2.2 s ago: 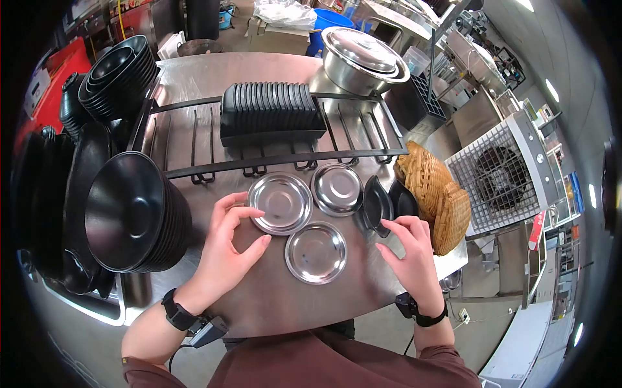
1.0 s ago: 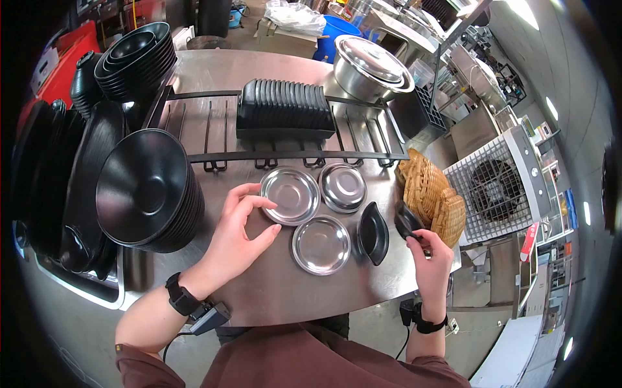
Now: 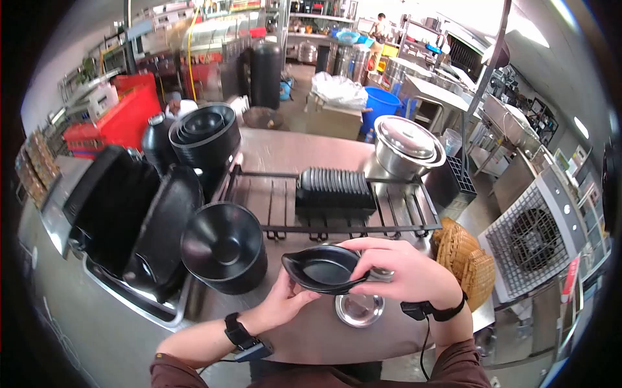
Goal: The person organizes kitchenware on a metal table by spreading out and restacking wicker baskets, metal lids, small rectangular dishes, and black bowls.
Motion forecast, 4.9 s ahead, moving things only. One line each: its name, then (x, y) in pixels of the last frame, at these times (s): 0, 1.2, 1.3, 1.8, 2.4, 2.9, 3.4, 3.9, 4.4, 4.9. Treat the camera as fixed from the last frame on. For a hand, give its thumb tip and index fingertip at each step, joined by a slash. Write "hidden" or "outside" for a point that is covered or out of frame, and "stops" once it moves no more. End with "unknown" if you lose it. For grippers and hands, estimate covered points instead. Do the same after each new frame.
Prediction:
black leaf-shaped dish: (321, 283) (318, 216) (317, 216) (320, 216) (323, 219) stops
black leaf-shaped dish: (325, 266) (412, 178) (402, 185) (361, 221) (364, 220) stops
round metal lid: (381, 274) (381, 274) (381, 274) (381, 274) (381, 274) (381, 274) (374, 260) (370, 262) (372, 263) (371, 267)
left hand: (320, 294)/(306, 252) (319, 216)/(297, 197) (318, 218)/(297, 199) (317, 216)/(297, 203) (317, 220)/(298, 208) (346, 251)/(341, 245) (354, 285)/(355, 256) (352, 287)/(347, 249) (351, 281)/(349, 252) (329, 247)/(330, 225)
right hand: (357, 291)/(358, 278) (437, 169)/(427, 154) (417, 180)/(409, 163) (365, 223)/(362, 204) (378, 229)/(377, 211) (399, 238)/(403, 231) (382, 260)/(389, 248) (373, 270)/(380, 252) (372, 271)/(373, 247) (370, 281)/(377, 249)

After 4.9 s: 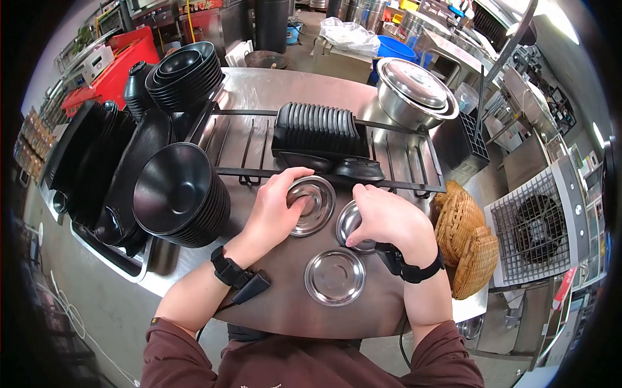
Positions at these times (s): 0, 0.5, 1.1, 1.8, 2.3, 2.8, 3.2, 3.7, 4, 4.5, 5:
round metal lid: (309, 206) (308, 205) (308, 206) (303, 213) (299, 195) (305, 213) (311, 215) hidden hidden hidden hidden
round metal lid: (356, 227) (354, 229) (354, 231) (306, 207) (309, 212) (309, 217) hidden hidden hidden hidden hidden
round metal lid: (334, 276) (334, 276) (334, 276) (334, 276) (334, 276) (331, 269) (332, 234) (341, 256) (347, 259) (344, 261) (350, 264)
left hand: (304, 198)/(306, 172) (304, 196)/(305, 170) (305, 197)/(305, 171) (289, 171)/(305, 173) (302, 192)/(306, 175) (306, 192)/(308, 179) (326, 219)/(332, 188) (331, 235)/(344, 201) (336, 247)/(352, 209) (129, 235)/(120, 204) (149, 214)/(166, 191)
right hand: (350, 245)/(363, 206) (347, 246)/(361, 207) (349, 245)/(363, 205) (327, 225)/(319, 213) (311, 252)/(323, 233) (339, 243)/(340, 236) (345, 214)/(354, 201) (352, 232)/(360, 216) (353, 235)/(360, 213) (340, 238)/(351, 235) (348, 236)/(352, 231)

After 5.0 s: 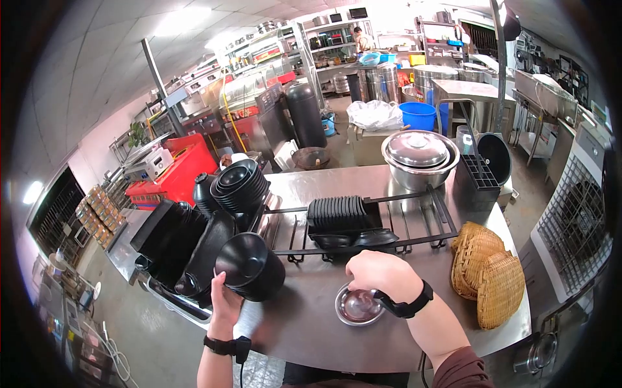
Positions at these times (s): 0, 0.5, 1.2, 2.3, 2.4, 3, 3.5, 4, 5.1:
stack of black bowls: (249, 266) (299, 274) (305, 282) (312, 296) (308, 292) (306, 285) stops
few nested black bowls: hidden hidden hidden (285, 254) (283, 243) (259, 219) (265, 229) (266, 222) (270, 236)
left hand: (221, 273)/(233, 262) (262, 260)/(284, 251) (269, 257)/(294, 253) (263, 256)/(291, 255) (258, 256)/(288, 255) (264, 251)/(291, 257) (268, 252)/(295, 261) stops
right hand: (352, 282)/(357, 280) (320, 301)/(309, 274) (287, 318)/(283, 298) (281, 211)/(283, 224) (278, 204)/(282, 215) (253, 213)/(267, 205) (275, 248)/(273, 237) (269, 213)/(269, 199) (266, 215)/(267, 207)

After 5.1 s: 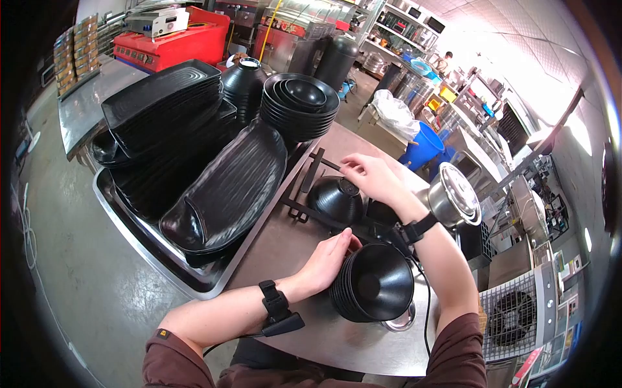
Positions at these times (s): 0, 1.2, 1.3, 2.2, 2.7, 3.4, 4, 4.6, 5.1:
stack of black bowls: (372, 283) (371, 282) (363, 293) (371, 287) (371, 287) (371, 287) (372, 273) (378, 248) (366, 185)
few nested black bowls: hidden (377, 277) (379, 277) (387, 209) (350, 187) (338, 193) (338, 193) (338, 193) hidden
left hand: (347, 228)/(359, 247) (354, 231)/(373, 248) (354, 233)/(376, 250) (370, 248)/(370, 229) (344, 211)/(338, 210) (330, 208)/(328, 223) (338, 214)/(346, 226) (372, 283)/(364, 213) (367, 247)/(325, 187)
right hand: (344, 173)/(344, 162) (372, 326)/(372, 304) (375, 323)/(379, 300) (425, 177)/(409, 176) (367, 157)/(354, 164) (361, 179)/(361, 172) (360, 316)/(365, 282) (412, 240)/(402, 220) (384, 142)/(371, 150)

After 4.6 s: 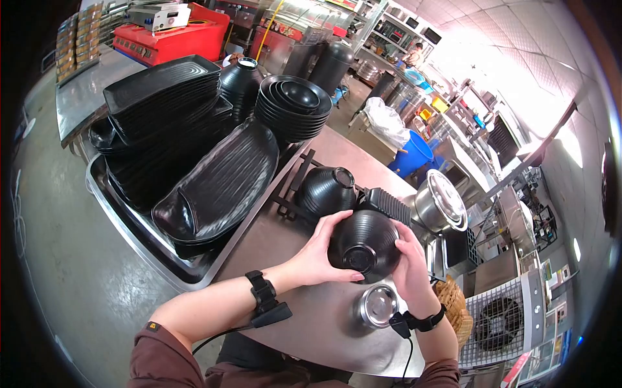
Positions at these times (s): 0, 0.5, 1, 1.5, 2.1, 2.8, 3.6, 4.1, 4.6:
round metal lid: (378, 306) (378, 306) (378, 306) (378, 306) (376, 308) (393, 294) (356, 172) stops
stack of black bowls: (364, 246) (354, 186) (336, 185) (331, 193) stops
left hand: (358, 280)/(352, 211) (354, 244)/(315, 185) (337, 226)/(319, 186) (328, 220)/(318, 193) (347, 253)/(347, 249) (401, 326)/(401, 270) (357, 197)/(358, 148) (393, 173)/(394, 150) (380, 260)/(382, 271)
right hand: (398, 239)/(389, 220) (373, 144)/(361, 152) (353, 148)/(351, 160) (401, 282)/(399, 274) (394, 304)/(391, 294) (399, 309)/(385, 297) (393, 318)/(386, 300) (388, 315)/(379, 307) (391, 307)/(379, 303)

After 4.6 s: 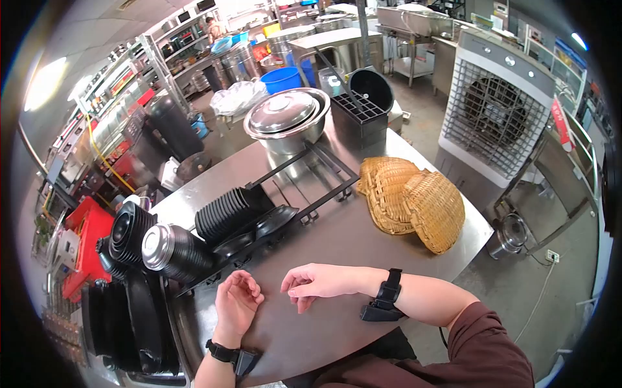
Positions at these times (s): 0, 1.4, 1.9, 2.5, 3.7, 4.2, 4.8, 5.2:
wicker baskets: (434, 210) (425, 220) (358, 273) (265, 286) (264, 290) (264, 291) (259, 293) (259, 303)
wicker baskets: (395, 196) (395, 196) (395, 196) (395, 196) (408, 187) (417, 177) (321, 234) (290, 242)
left hand: (229, 275)/(245, 276) (239, 285)/(253, 284) (239, 285)/(254, 284) (244, 295)/(253, 275) (250, 298)/(248, 267) (250, 299)/(248, 267) (236, 289)/(246, 264) (251, 311)/(248, 267)
right hand: (290, 292)/(284, 292) (446, 211)/(446, 201) (394, 286)/(398, 248) (294, 305)/(287, 269) (410, 218)/(408, 181) (440, 187)/(436, 161) (350, 226)/(332, 198) (309, 231)/(299, 209)

